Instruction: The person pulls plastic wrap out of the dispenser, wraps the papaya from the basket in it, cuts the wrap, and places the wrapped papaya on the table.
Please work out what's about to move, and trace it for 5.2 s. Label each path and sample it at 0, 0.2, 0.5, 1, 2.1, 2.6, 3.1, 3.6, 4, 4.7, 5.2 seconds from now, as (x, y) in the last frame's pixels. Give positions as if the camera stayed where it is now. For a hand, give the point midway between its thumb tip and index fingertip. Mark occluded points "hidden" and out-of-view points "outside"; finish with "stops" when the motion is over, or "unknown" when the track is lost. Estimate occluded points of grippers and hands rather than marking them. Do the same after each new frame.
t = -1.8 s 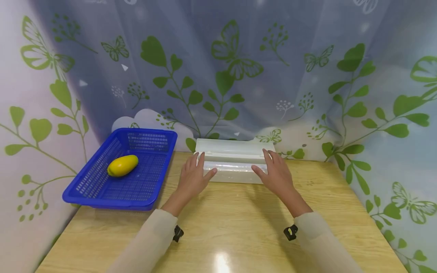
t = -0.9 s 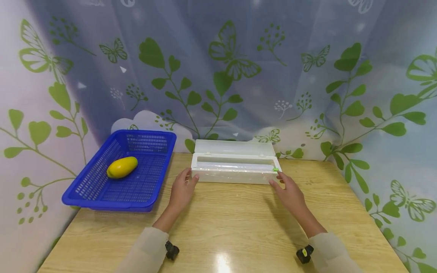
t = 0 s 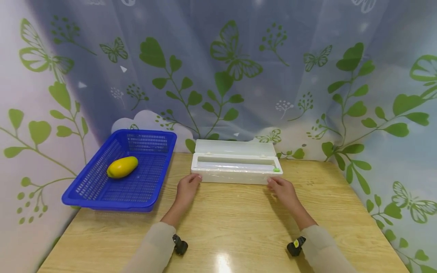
clear plastic wrap sheet: (234, 174) (235, 174) (236, 173) (236, 170) (237, 164) (237, 160) (237, 157) (238, 153) (238, 150) (238, 146) (238, 143)
left hand: (202, 173) (204, 174) (204, 173) (202, 170) (202, 158) (202, 149) (203, 143) (202, 138) (201, 134) (201, 124) (201, 118)
right hand: (266, 176) (266, 175) (267, 176) (270, 174) (270, 163) (269, 157) (271, 151) (273, 146) (274, 141) (276, 132) (278, 126)

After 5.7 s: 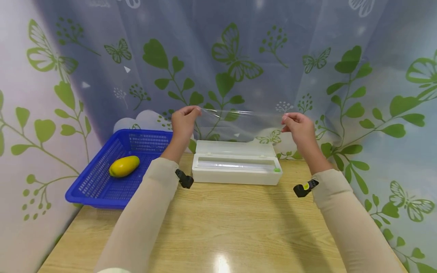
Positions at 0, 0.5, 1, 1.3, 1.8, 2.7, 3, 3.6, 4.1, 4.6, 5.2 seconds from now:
clear plastic wrap sheet: (239, 139) (240, 135) (241, 132) (241, 129) (242, 133) (242, 165) (241, 178) (239, 193) (235, 204) (236, 210) (236, 214)
left hand: (201, 110) (201, 103) (200, 94) (200, 91) (199, 98) (187, 164) (185, 186) (188, 209) (189, 227) (189, 237) (192, 249)
right hand: (279, 118) (282, 111) (284, 103) (285, 99) (291, 107) (307, 168) (306, 191) (290, 213) (284, 235) (280, 256) (282, 261)

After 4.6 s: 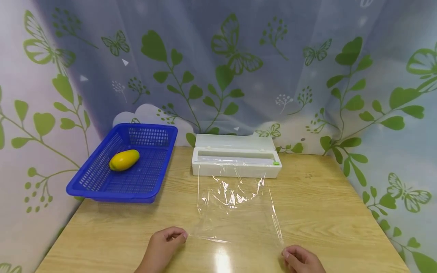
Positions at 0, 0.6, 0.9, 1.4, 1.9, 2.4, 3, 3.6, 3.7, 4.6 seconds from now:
left hand: (190, 230) (193, 241) (194, 242) (196, 244) (186, 218) (163, 169) (143, 133) (132, 118) (132, 119) (134, 130)

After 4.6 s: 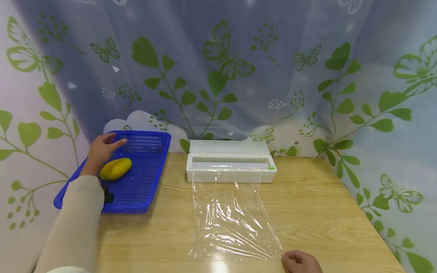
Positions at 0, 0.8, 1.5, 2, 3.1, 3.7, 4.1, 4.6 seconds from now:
yellow papaya: (116, 169) (116, 169) (122, 166) (128, 156) (174, 152) (214, 181) (231, 198) (233, 205)
left hand: (126, 136) (132, 156) (137, 156) (143, 146) (186, 146) (225, 175) (241, 191) (244, 199)

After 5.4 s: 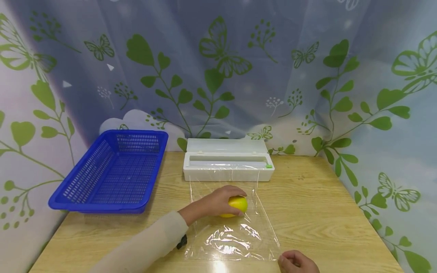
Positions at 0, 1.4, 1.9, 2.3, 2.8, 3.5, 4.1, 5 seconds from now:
clear plastic wrap sheet: (229, 216) (230, 213) (230, 213) (230, 213) (228, 211) (227, 203) (226, 204) (226, 200)
left hand: (244, 201) (197, 243) (196, 249) (191, 250) (191, 242) (188, 223) (186, 222) (188, 209)
right hand: (275, 251) (277, 247) (273, 250) (273, 251) (273, 245) (277, 226) (273, 232) (272, 214)

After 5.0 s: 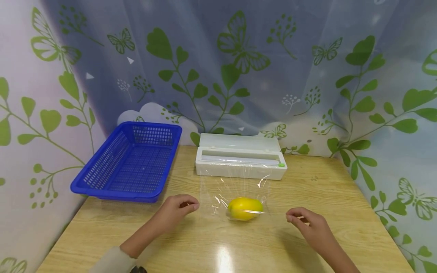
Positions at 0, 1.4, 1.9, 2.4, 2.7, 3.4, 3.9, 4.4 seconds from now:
yellow papaya: (245, 209) (243, 201) (243, 202) (242, 195) (242, 193) (242, 198) stops
clear plastic wrap sheet: (237, 196) (238, 192) (237, 192) (237, 188) (237, 188) (237, 190) (237, 189) (238, 186)
left hand: (200, 203) (204, 179) (207, 183) (205, 181) (203, 179) (204, 179) (231, 198) (235, 190)
right hand: (283, 213) (270, 186) (263, 189) (267, 193) (268, 193) (270, 189) (250, 202) (245, 194)

